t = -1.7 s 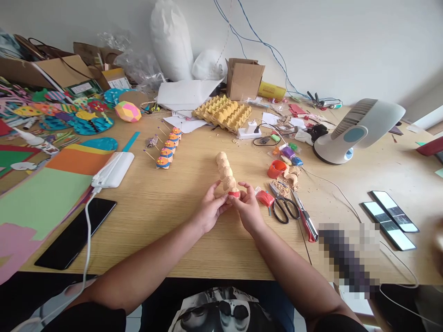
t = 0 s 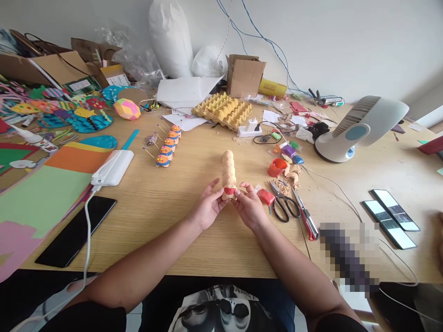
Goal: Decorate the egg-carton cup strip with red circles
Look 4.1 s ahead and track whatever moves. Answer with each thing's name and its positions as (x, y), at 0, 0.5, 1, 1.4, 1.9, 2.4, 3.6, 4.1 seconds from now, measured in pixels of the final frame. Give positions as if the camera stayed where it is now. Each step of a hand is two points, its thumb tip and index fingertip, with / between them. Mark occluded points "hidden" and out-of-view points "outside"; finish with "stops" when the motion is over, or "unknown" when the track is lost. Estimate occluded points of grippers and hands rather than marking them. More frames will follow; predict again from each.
left hand: (223, 189)/(219, 180) (225, 189)/(218, 178) (224, 191)/(219, 179) (225, 191)/(220, 179) (228, 191)/(223, 181) (229, 191)/(228, 188) stops

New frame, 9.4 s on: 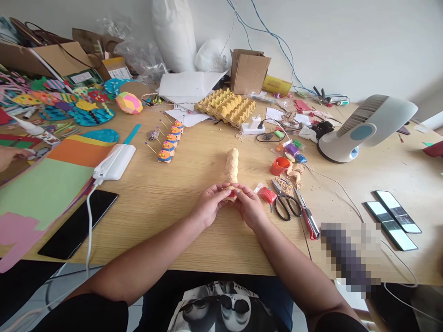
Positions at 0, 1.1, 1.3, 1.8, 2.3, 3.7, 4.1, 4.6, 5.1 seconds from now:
right hand: (234, 189)/(233, 186) (235, 188)/(237, 188) (238, 186)/(236, 185) (238, 188)/(239, 181) (239, 188)/(240, 183) (236, 190)/(242, 185) stops

